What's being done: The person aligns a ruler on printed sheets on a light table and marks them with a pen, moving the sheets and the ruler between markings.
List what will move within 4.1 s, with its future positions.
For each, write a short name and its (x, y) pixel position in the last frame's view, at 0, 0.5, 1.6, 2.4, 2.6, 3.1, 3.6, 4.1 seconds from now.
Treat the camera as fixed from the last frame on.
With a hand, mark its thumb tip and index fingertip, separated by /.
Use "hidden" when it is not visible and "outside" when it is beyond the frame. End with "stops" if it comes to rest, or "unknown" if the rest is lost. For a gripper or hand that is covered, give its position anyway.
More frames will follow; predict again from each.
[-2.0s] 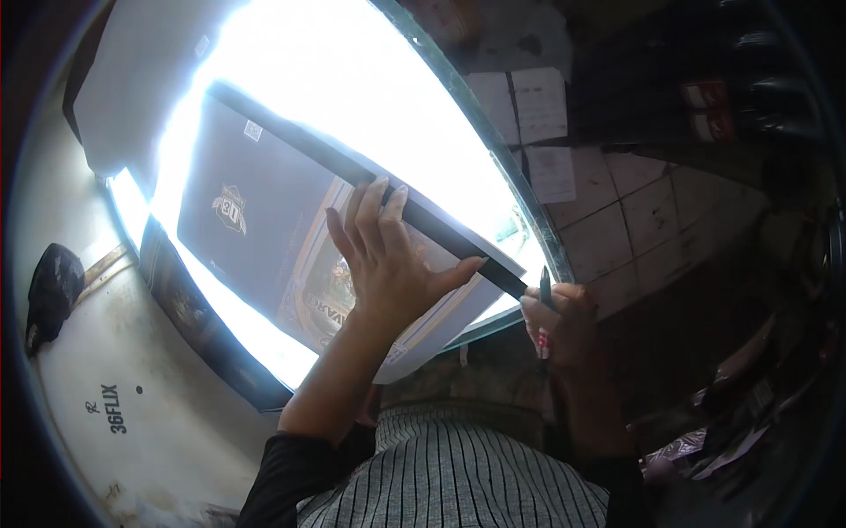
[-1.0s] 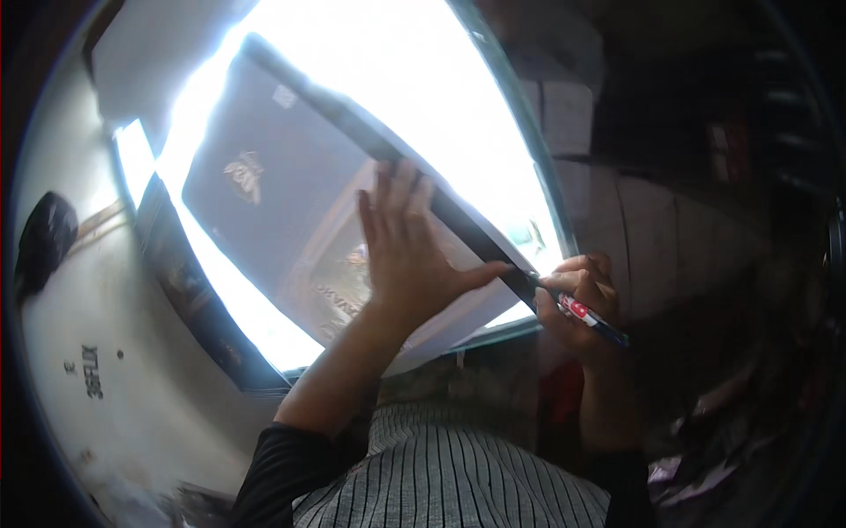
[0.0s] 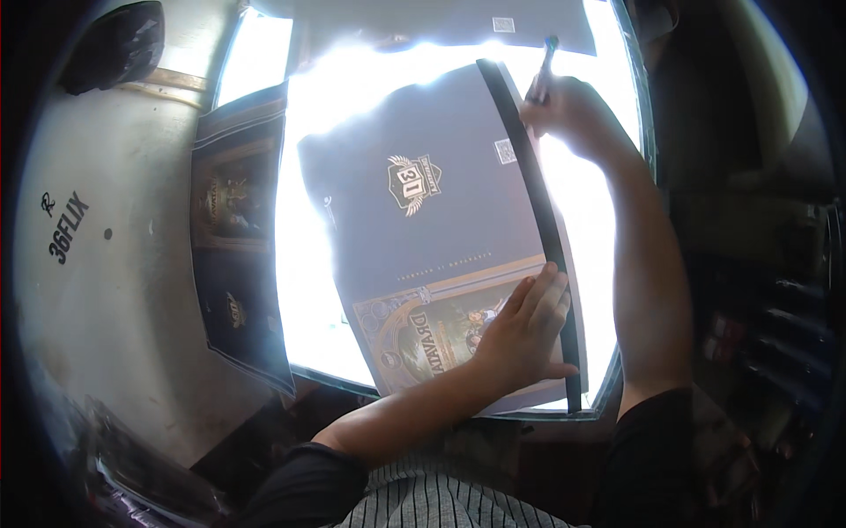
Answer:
long black ruler: (546, 227) (539, 232) (523, 239) (490, 238) (487, 240) (490, 239) (489, 240) (491, 252)
marker pen with red label: (542, 77) (641, 223) (598, 410) (542, 422) stops
printed cover sheet: (443, 257) (435, 257) (487, 221) (480, 213) (479, 214) (480, 214) (480, 215) hidden
left hand: (578, 366)/(563, 293) (567, 366)/(558, 292) (461, 267)/(470, 197) (453, 185)/(439, 135) (451, 184)/(438, 135) (451, 184)/(437, 134) (458, 190)/(437, 132) unknown
right hand: (521, 103)/(535, 110) (604, 183)/(612, 163) (591, 386)/(615, 380) (531, 406)/(549, 397) stops

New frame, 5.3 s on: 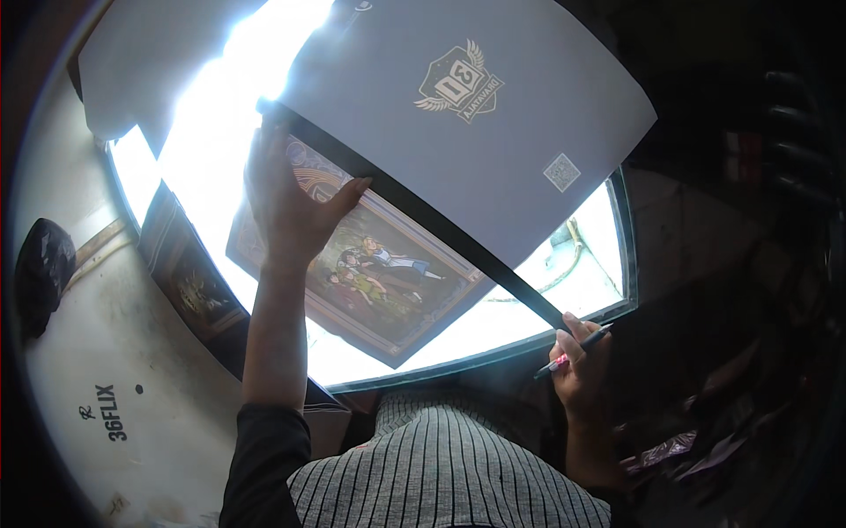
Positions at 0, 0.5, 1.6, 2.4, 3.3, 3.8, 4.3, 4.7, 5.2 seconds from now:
long black ruler: (423, 215) (423, 214) (417, 186) (426, 173) (443, 201) (439, 194) stops
marker pen with red label: (571, 352) (573, 352) (472, 149) (349, 64) (591, 350) hidden hidden hidden (585, 358)
printed cover sheet: (416, 185) (418, 185) (391, 169) (377, 179) (417, 183) (402, 179) stops
left hand: (363, 176)/(288, 113) (362, 176)/(287, 113) (381, 178)/(284, 111) (389, 176)/(295, 109) (369, 169)/(296, 102) stops
right hand: (564, 340)/(562, 327) (564, 338)/(563, 324) (427, 150)/(427, 119) (312, 92)/(317, 82) (580, 337)/(584, 327) (580, 337)/(578, 338) (577, 339)/(570, 339) stops

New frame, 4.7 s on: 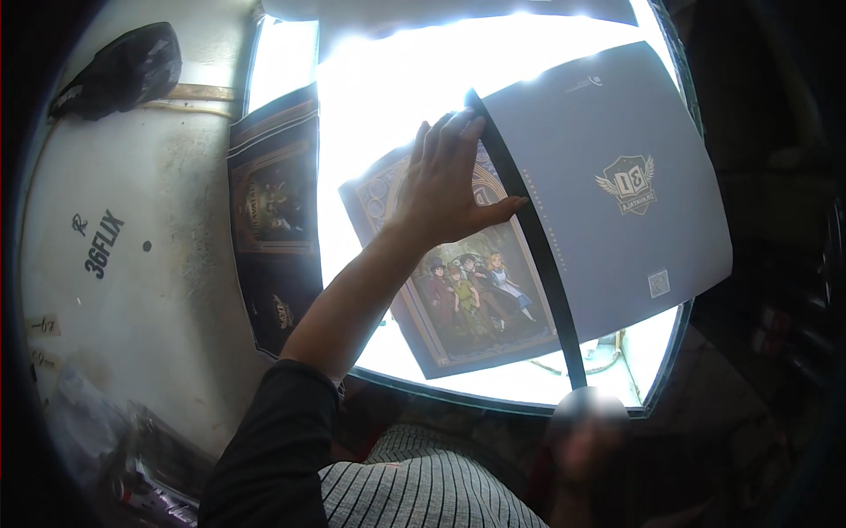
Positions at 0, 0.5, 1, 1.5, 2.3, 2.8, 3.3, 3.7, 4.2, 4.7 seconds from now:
long black ruler: (539, 247) (540, 251) (532, 261) (524, 258) (525, 261) (544, 251) (555, 247) (552, 259) stops
marker pen with red label: hidden (583, 444) (581, 443) (581, 442) (582, 443) (626, 245) (550, 127) (623, 487) hidden hidden
printed cover sheet: (539, 222) (540, 220) (544, 227) (551, 232) (554, 233) (543, 225) (548, 226) (549, 227) (560, 260) (556, 216)
left hand: (517, 201)/(481, 114) (515, 201)/(479, 114) (514, 211)/(481, 113) (516, 215)/(490, 111) (518, 218)/(491, 112) (525, 223)/(478, 113) (535, 227)/(490, 114) (536, 213)/(483, 104) (426, 298)/(374, 265) (474, 270)/(396, 255)
right hand: (583, 427)/(582, 423) (582, 427)/(582, 424) (577, 427)/(580, 420) (572, 430)/(580, 422) (573, 430)/(581, 421) (591, 214)/(603, 198) (517, 121)/(520, 110) (605, 478)/(616, 472) (611, 485)/(618, 477) (658, 461)/(670, 451)

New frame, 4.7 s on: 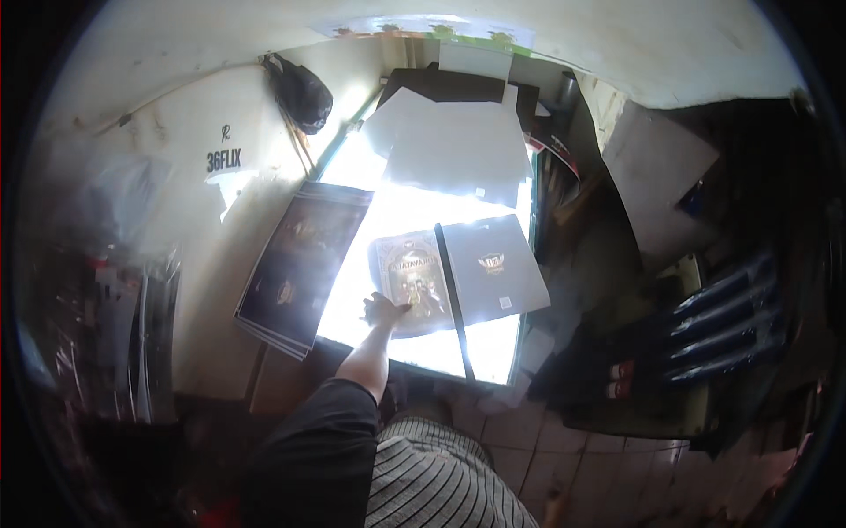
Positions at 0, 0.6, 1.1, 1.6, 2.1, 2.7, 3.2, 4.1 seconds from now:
long black ruler: (453, 300) (493, 288) (500, 283) (503, 280) (496, 283) (508, 283) stops
marker pen with red label: hidden (473, 368) (471, 381) (492, 362) (483, 361) (492, 364) (497, 359) (501, 359)
printed cover sheet: (457, 276) (448, 176) (445, 179) (445, 179) (453, 160) (454, 149) stops
printed cover sheet: hidden hidden hidden hidden hidden (334, 234) (361, 247) (331, 216)
left hand: (411, 304)/(369, 290) (397, 157)/(383, 136) (339, 276)/(322, 256) (448, 267)/(437, 233) (482, 200)/(470, 173) (348, 255)/(333, 266) (380, 266)/(368, 269) (279, 224)/(264, 224)
right hand: (550, 490)/(559, 483) (466, 362)/(480, 349) (470, 368)/(491, 362) (494, 353)/(508, 336) (480, 354)/(492, 343) (496, 356)/(505, 344) (489, 351)/(518, 340) (485, 353)/(516, 340)

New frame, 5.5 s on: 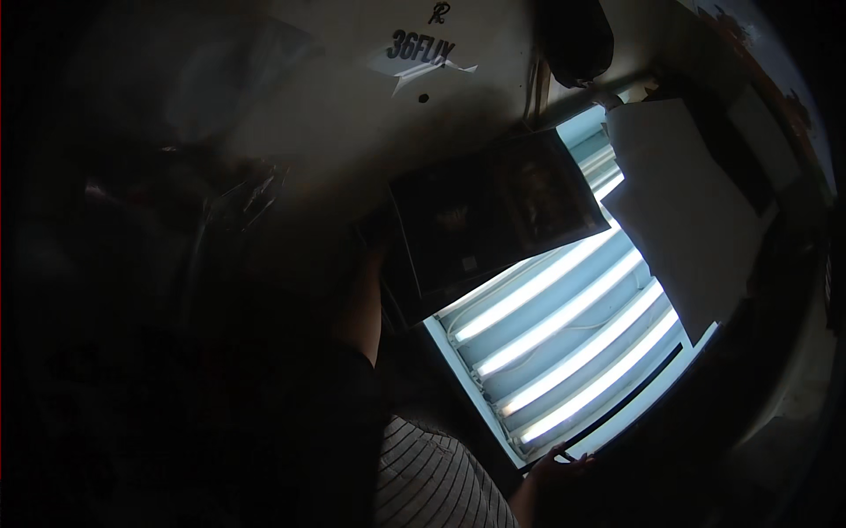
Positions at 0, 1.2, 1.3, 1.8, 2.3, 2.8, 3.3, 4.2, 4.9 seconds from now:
long black ruler: (619, 407) (625, 404) (629, 409) (621, 404) (625, 404) (628, 409) (630, 408) (624, 398) (623, 366)
marker pen with red label: (566, 455) (566, 457) (567, 459) (559, 456) (565, 456) (572, 456) (564, 453) (580, 452) (602, 204)
stack of dark printed sheets: (476, 231) (564, 188) (578, 191) (605, 174) (536, 167) (452, 168) (297, 172) (524, 181) (512, 187)
left hand: (385, 229)/(377, 232) (483, 212)/(437, 201) (484, 218)/(442, 230) (536, 178)/(538, 178) (470, 122)/(472, 129) (363, 70)/(361, 53) outside (545, 221)/(542, 190) (540, 206)/(532, 181)
right hand: (569, 445)/(590, 454) (565, 444)/(586, 455) (568, 446)/(588, 458) (559, 444)/(581, 453) (561, 445)/(585, 454) (569, 449)/(590, 457) (564, 440)/(585, 452) (576, 427)/(598, 437) (569, 193)/(594, 196)

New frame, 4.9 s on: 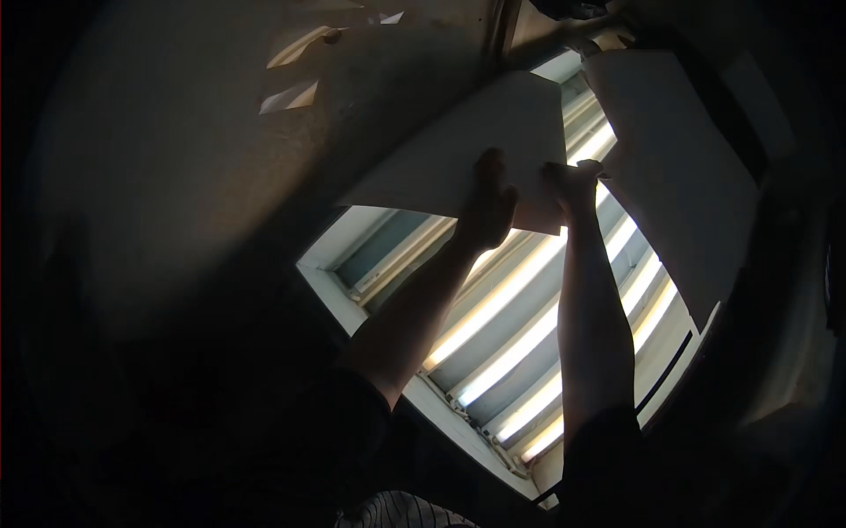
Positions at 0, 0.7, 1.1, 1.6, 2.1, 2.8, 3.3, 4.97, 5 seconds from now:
marker pen with red label: (591, 170) hidden hidden (605, 201) (602, 466) (564, 472) (566, 471) (526, 501) (524, 501)
stack of dark printed sheets: (469, 158) (464, 337) (458, 357) (410, 222) (426, 229) (415, 217) (401, 197) stops
printed cover sheet: hidden hidden hidden hidden hidden (462, 249) (580, 315) (594, 372) (593, 372)
left hand: (514, 182)/(497, 146) (273, 298)/(252, 289) (342, 415)/(337, 392) (314, 273)/(312, 263) (347, 310)/(310, 277) (446, 324)/(462, 288) (523, 391)/(528, 376) (602, 355)/(628, 311) (603, 355)/(628, 312)
right hand: (546, 158)/(578, 159) (593, 404)/(604, 399) (605, 354)/(611, 339) (583, 194)/(602, 179) (595, 450)/(630, 452) (559, 454)/(590, 464) (555, 455)/(600, 463) (514, 494)/(533, 486) (512, 494)/(529, 486)

